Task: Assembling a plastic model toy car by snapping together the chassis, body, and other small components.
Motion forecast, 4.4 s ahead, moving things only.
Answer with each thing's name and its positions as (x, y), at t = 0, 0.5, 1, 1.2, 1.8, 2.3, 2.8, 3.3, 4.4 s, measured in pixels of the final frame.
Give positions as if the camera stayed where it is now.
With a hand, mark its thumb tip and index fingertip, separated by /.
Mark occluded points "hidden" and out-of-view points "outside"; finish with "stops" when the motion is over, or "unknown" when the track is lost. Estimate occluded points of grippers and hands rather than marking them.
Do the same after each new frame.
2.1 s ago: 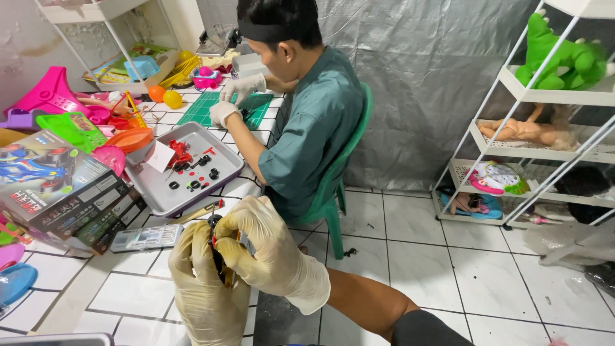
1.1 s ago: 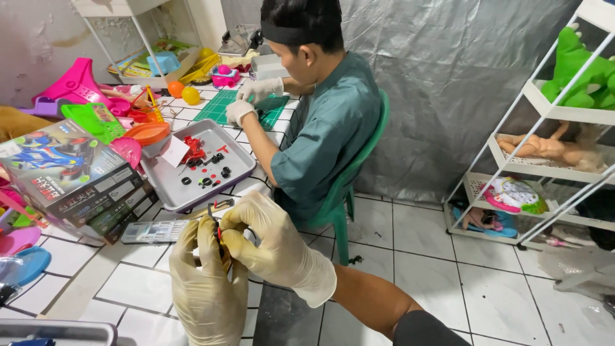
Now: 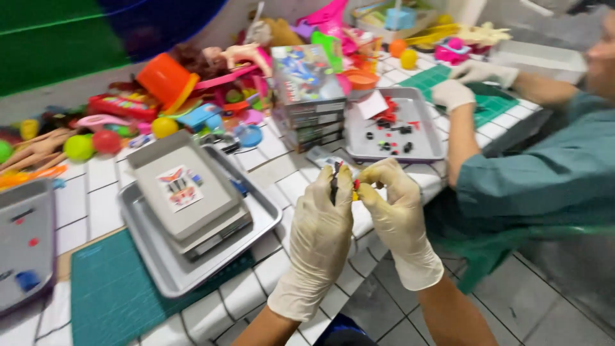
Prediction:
yellow and black toy car: (344, 185) (274, 200) (248, 198) (237, 196) (223, 206) (228, 203) (221, 204) (223, 200) (208, 210)
left hand: (334, 193)/(342, 167) (285, 213)/(268, 177) (249, 202)/(238, 177) (242, 204)/(224, 174) (234, 206)/(214, 180) (222, 204)/(213, 183) (227, 211)/(211, 181) (219, 205)/(213, 179) (206, 209)/(195, 185)
right hand: (358, 184)/(360, 185) (283, 185)/(290, 184) (265, 189)/(263, 197) (253, 185)/(256, 188) (238, 186)/(242, 189) (248, 193)/(249, 201) (235, 191)/(238, 192) (241, 186)/(245, 193) (227, 193)/(230, 197)

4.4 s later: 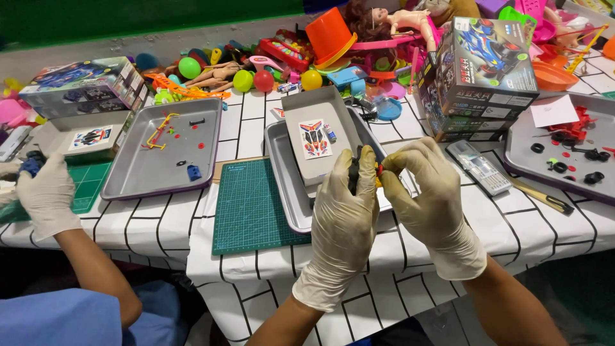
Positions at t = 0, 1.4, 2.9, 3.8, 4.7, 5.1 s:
yellow and black toy car: (364, 175) (379, 174) outside outside outside outside
left hand: (365, 174)/(368, 147) (379, 183)/(385, 149) outside outside outside outside
right hand: (385, 164)/(387, 169) (398, 166)/(399, 171) outside outside outside outside

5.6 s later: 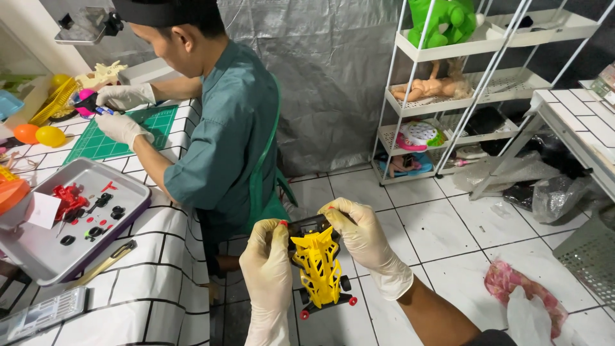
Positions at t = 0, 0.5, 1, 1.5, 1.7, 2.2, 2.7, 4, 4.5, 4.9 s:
yellow and black toy car: (318, 266) (315, 264) (323, 263) (340, 259) (336, 260) (326, 264) (318, 264) outside outside outside
left hand: (280, 228)/(287, 233) (281, 226)/(287, 234) (287, 226)/(291, 233) (304, 223)/(306, 231) (300, 224)/(302, 233) (292, 228)/(295, 231) (286, 229)/(285, 231) outside outside outside
right hand: (327, 210)/(320, 220) (325, 212)/(320, 219) (332, 212)/(327, 218) (345, 209)/(339, 216) (339, 210)/(335, 218) (332, 214)/(327, 219) (326, 216)/(322, 218) (78, 345)/outside outside outside

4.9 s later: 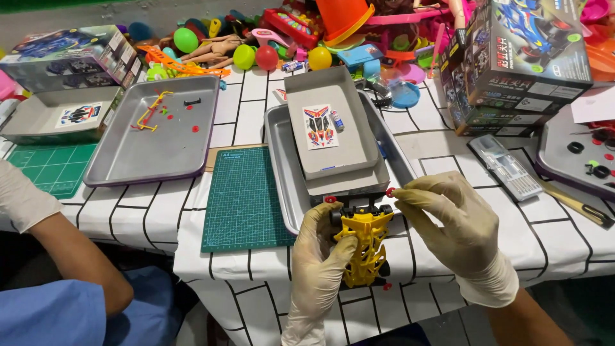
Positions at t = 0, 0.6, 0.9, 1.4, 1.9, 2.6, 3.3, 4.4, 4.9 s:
yellow and black toy car: (361, 240) (363, 237) (362, 234) (345, 227) (344, 175) (380, 82) (429, 65) (420, 76) (410, 84)
blue and silver battery: (337, 122) (337, 122) (337, 122) (337, 122) (337, 122) (337, 122) (385, 139) (392, 181) (392, 181)
left hand: (356, 235)/(340, 204) (359, 244)/(343, 209) (362, 236)/(342, 206) (328, 217)/(315, 193) (327, 181)/(310, 161) (325, 128)/(309, 97) (386, 150)/(389, 126) (365, 141)/(357, 140) (413, 182)/(401, 177)
right hand: (395, 200)/(402, 190) (384, 185)/(395, 186) (383, 186)/(388, 179) (380, 229)/(383, 180) (355, 204)/(369, 162) (395, 73)/(411, 51) (457, 60)/(468, 49) (444, 65)/(457, 53) (434, 68)/(448, 58)

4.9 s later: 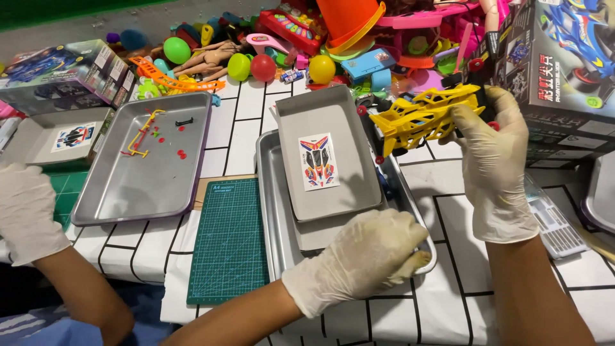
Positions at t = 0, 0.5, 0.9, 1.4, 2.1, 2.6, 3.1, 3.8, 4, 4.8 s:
yellow and black toy car: (427, 117) (371, 155) (327, 161) (322, 168) (319, 159) (270, 144) (298, 150) (308, 157) (306, 158) (286, 155)
grey cardboard box base: (327, 152) (325, 151) (331, 151) (322, 145) (328, 139) (267, 125) (296, 132) (303, 139) (301, 139) (279, 124)
printed cardboard box lid: (322, 234) (322, 234) (322, 234) (322, 234) (322, 234) (334, 204) (356, 152) (332, 139) (338, 136) (325, 133)
left hand: (424, 251)/(409, 244) (298, 165)/(285, 140) (283, 162)/(277, 145) (272, 160)/(269, 145) (281, 150)/(272, 125) (233, 139)/(221, 122) (266, 145)/(247, 125) (273, 145)/(261, 126) (266, 145)/(259, 126) (264, 143)/(255, 121)
right hand: (457, 106)/(477, 90) (382, 138)/(398, 120) (360, 133)/(370, 108) (358, 147)/(357, 128) (358, 140)/(362, 115) (365, 174)/(365, 142) (398, 121)/(408, 106) (352, 135)/(364, 98) (354, 139)/(360, 104) (361, 128)/(390, 94)

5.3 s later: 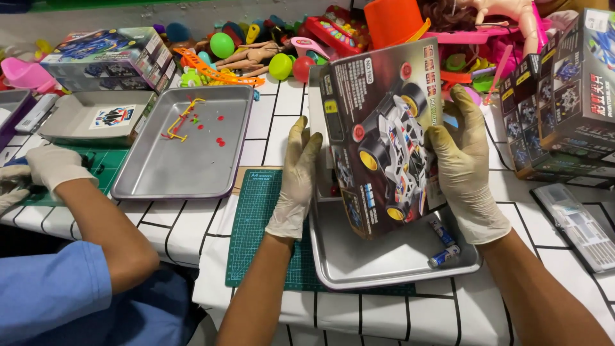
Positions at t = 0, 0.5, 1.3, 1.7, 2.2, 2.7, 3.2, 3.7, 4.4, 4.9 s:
grey cardboard box base: (318, 120) (330, 106) hidden hidden hidden hidden hidden hidden hidden hidden
printed cardboard box lid: (382, 139) (398, 126) (385, 145) (375, 173) (385, 190) (387, 199) stops
left hand: (321, 132)/(308, 112) (341, 139)/(317, 109) (367, 152)/(338, 121) (353, 144)/(316, 107) (344, 147)/(316, 111) (345, 146)/(336, 127) (333, 140)/(332, 130) (339, 142)/(336, 131) stops
right hand: (439, 124)/(458, 91) (443, 116)/(457, 95) (425, 125)/(437, 100) (402, 146)/(411, 114) (407, 144)/(417, 107) (405, 123)/(404, 106) (398, 116)/(395, 103) (407, 115)/(404, 99) (402, 114)/(401, 103) (402, 118)/(400, 109)

